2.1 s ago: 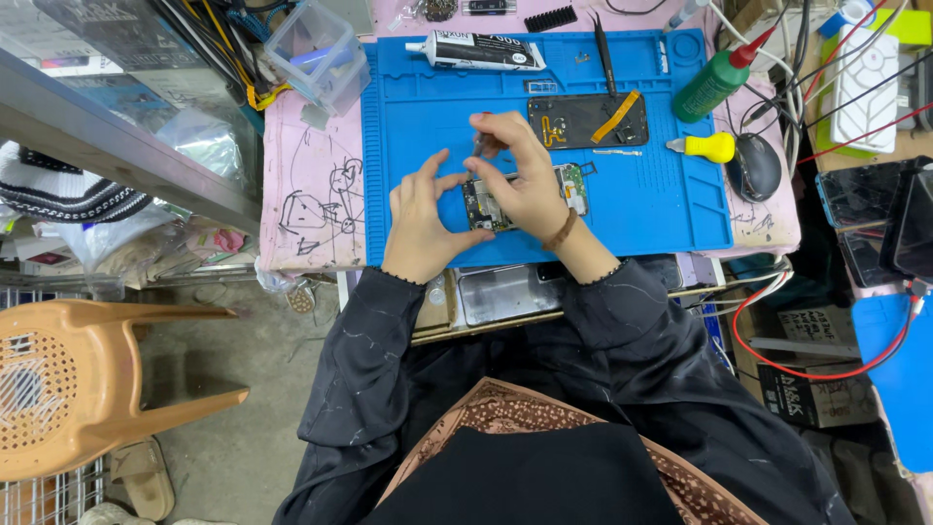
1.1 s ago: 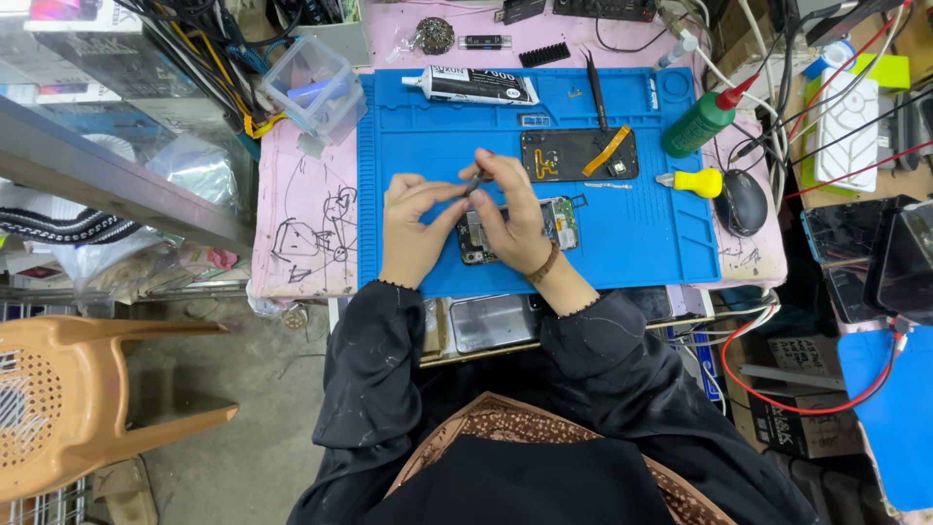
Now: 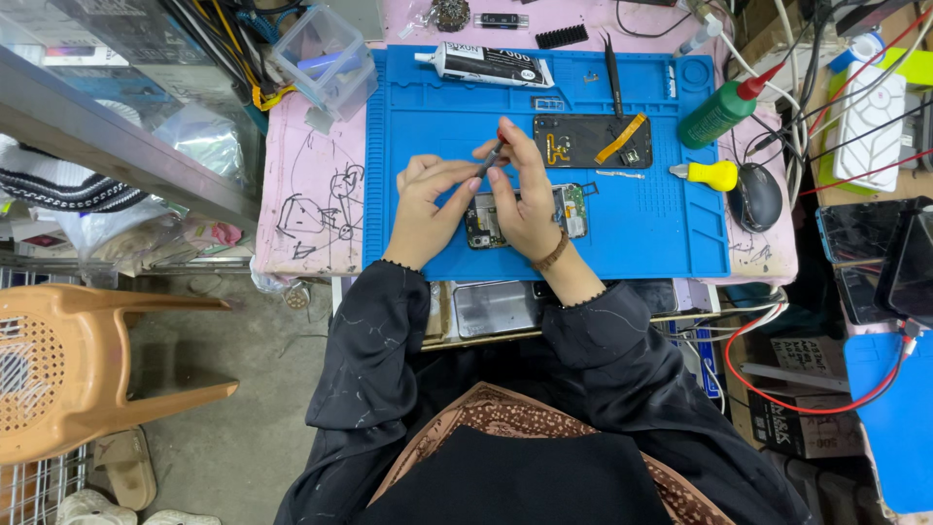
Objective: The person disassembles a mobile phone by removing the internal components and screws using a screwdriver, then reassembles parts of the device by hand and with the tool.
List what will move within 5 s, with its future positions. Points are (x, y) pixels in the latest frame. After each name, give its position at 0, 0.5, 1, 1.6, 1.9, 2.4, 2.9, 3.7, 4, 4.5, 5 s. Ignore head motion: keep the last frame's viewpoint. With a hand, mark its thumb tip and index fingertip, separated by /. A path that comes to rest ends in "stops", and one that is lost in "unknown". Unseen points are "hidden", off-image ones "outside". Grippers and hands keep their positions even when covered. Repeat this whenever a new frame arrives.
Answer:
screwdriver with red cap: (491, 155) (495, 156) (511, 153) (497, 160) (495, 164) (490, 167) (486, 170) (522, 147) (528, 145) stops
left hand: (481, 186)/(483, 171) (478, 190)/(475, 178) (475, 193)/(470, 189) (458, 215)/(465, 199) (483, 253)/(473, 176) (485, 253)/(471, 170) (475, 200)/(475, 188) (470, 207)/(467, 207) (465, 202)/(464, 196) (456, 208)/(466, 200) (461, 213)/(459, 210)
right hand: (489, 173)/(504, 123) (483, 174)/(500, 126) (505, 161)/(546, 115) (488, 177)/(512, 121) (486, 180)/(503, 134) (480, 191)/(501, 150) (478, 192)/(498, 148) (516, 159)/(559, 121) (521, 155)/(565, 118) stops

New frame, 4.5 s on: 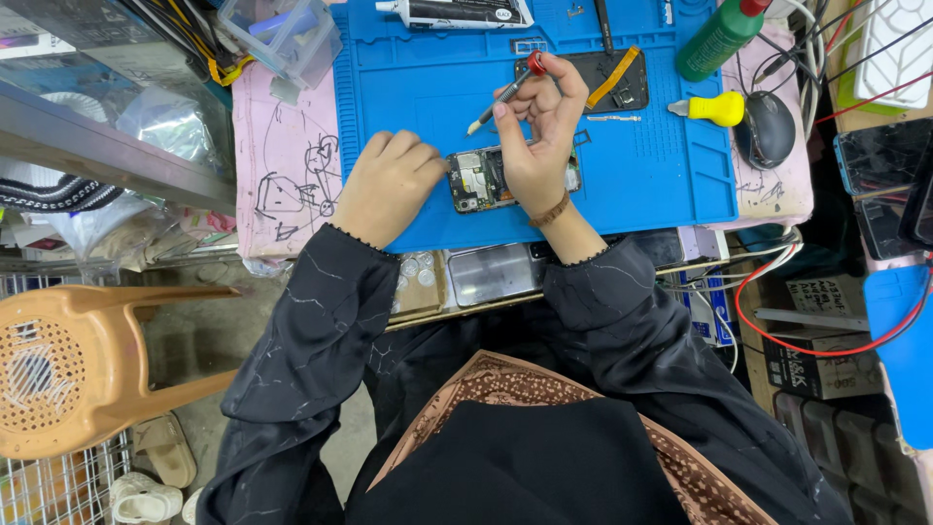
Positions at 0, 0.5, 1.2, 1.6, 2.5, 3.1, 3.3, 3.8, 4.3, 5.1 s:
screwdriver with red cap: (504, 96) (506, 95) (493, 105) (473, 115) (454, 143) (466, 120) (469, 118) (464, 123) (469, 120) (497, 108)
left hand: (431, 176)/(440, 166) (436, 181)/(434, 178) (428, 167)/(426, 165) (446, 190)/(441, 160) (430, 183)/(440, 168) (439, 180)/(440, 169) (438, 181)/(438, 172) (437, 176)/(435, 174) (436, 179)/(436, 173) (423, 170)/(427, 165)
right hand: (499, 106)/(543, 59) (499, 106)/(543, 59) (487, 121)/(523, 65) (468, 138)/(491, 80) (449, 160)/(460, 116) (461, 143)/(486, 87) (465, 139)/(491, 82) (462, 142)/(486, 89) (464, 139)/(493, 85) (489, 124)/(529, 64)

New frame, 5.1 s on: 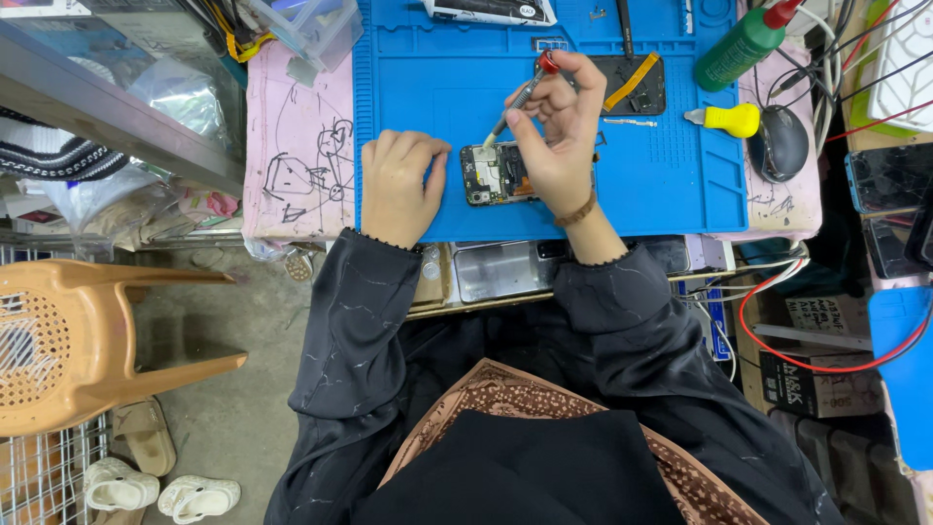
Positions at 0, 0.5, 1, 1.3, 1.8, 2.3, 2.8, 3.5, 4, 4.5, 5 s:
screwdriver with red cap: (520, 99) (599, 101) (596, 108) (605, 116) (635, 119) (637, 114) (641, 112) (536, 179) (545, 187) (555, 185) (554, 187)
left hand: (441, 158)/(445, 153) (482, 205)/(460, 134) (491, 215)/(476, 137) (491, 214)/(481, 135) (494, 210)/(479, 130) (490, 208)/(473, 125) (489, 208)/(473, 128) (482, 207)/(467, 133) (483, 208)/(471, 146) (486, 204)/(474, 154) (487, 201)/(475, 152)
right hand: (510, 115)/(556, 57) (586, 110)/(649, 63) (586, 114)/(644, 74) (602, 118)/(659, 76) (639, 115)/(690, 65) (642, 111)/(682, 62) (649, 107)/(676, 59) (524, 184)/(523, 170) (538, 189)/(532, 182) (544, 189)/(540, 175) (546, 190)/(541, 173)

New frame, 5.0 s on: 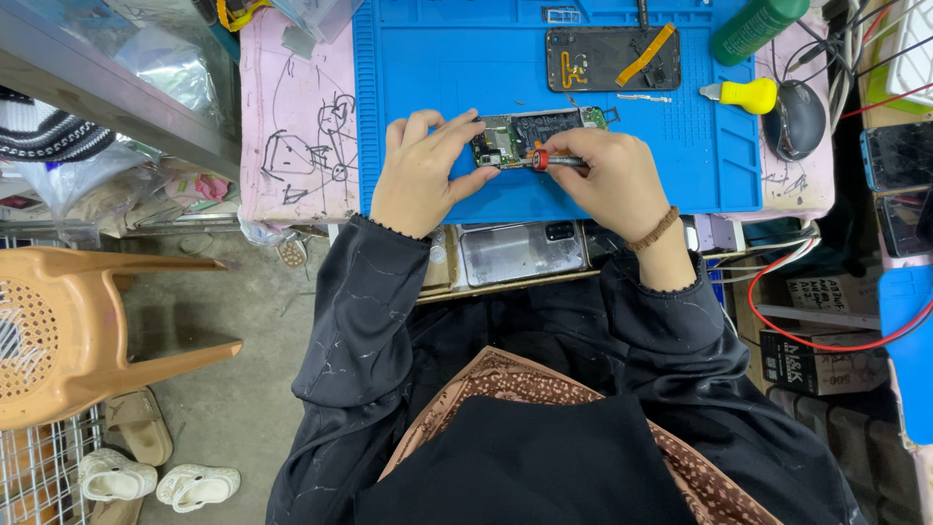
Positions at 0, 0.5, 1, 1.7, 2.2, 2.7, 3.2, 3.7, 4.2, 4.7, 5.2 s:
screwdriver with red cap: (561, 162) (558, 165) (555, 164) (540, 177) (530, 178) (522, 173) (541, 162) (530, 164) (515, 170) (518, 179) (521, 186)
right hand: (552, 166)/(547, 147) (544, 170)/(539, 158) (540, 171)/(539, 160) (532, 180)/(523, 165) (527, 181)/(514, 170) (522, 178)/(512, 165) (534, 163)/(519, 149) (526, 169)/(519, 157) (533, 160)/(527, 154) (535, 162)/(523, 151) (533, 161)/(522, 147)

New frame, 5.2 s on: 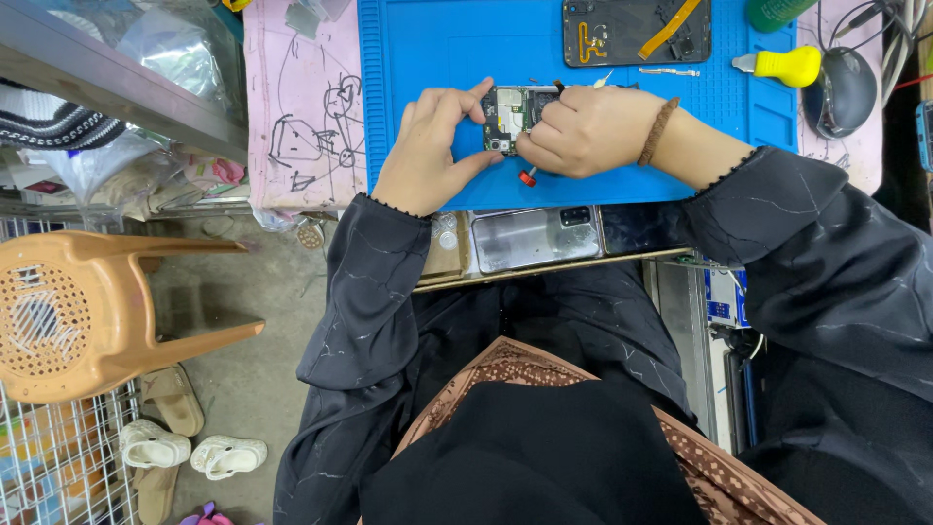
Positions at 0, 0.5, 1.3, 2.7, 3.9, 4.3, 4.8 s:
screwdriver with red cap: (532, 171) (532, 169) (571, 138) (699, 220) (676, 312) (673, 315) (681, 299)
opened mobile phone with exposed circuit board: (550, 121) (548, 123) (551, 121) (607, 189) (601, 256) (597, 254) (609, 244)
left hand: (495, 163)/(491, 91) (495, 163)/(489, 90) (490, 166)/(476, 126) (548, 200)/(541, 183) (550, 227)/(532, 212) (557, 236)/(527, 215) (549, 227)/(532, 205)
right hand: (546, 144)/(533, 129) (544, 141)/(533, 127) (556, 131)/(554, 113) (629, 217)/(649, 211) (589, 275)/(621, 260) (587, 279)/(621, 277) (604, 276)/(634, 250)

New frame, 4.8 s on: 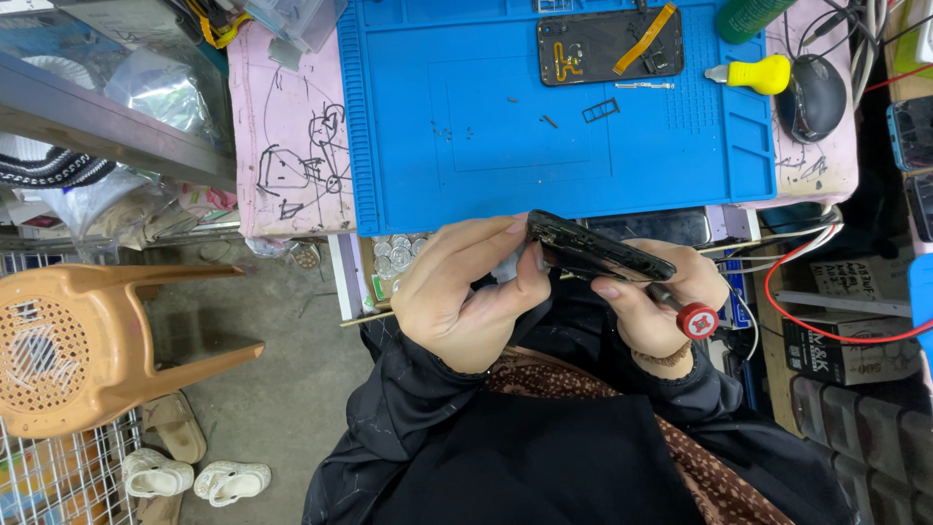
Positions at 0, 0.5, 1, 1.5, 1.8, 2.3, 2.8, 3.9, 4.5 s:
screwdriver with red cap: (674, 303) (669, 309) (683, 294) (677, 266) (669, 263) (664, 235) (662, 227) (664, 227) (672, 237)
opened mobile phone with exposed circuit board: (596, 254) (586, 250) (601, 253) (583, 244) (574, 240) (573, 235) (579, 250) (583, 248) (580, 237)
left hand: (534, 243)/(515, 224) (532, 246)/(508, 228) (537, 253)/(519, 233) (525, 252)/(512, 239) (522, 242)/(509, 232) (517, 241)/(507, 235) (528, 268)/(518, 256) (536, 286)/(527, 259) (531, 259)/(515, 230)
right hand: (595, 284)/(624, 256) (594, 287)/(625, 271) (607, 280)/(634, 269) (604, 266)/(635, 270) (598, 262)/(630, 266) (602, 248)/(628, 249) (617, 253)/(625, 251) stops

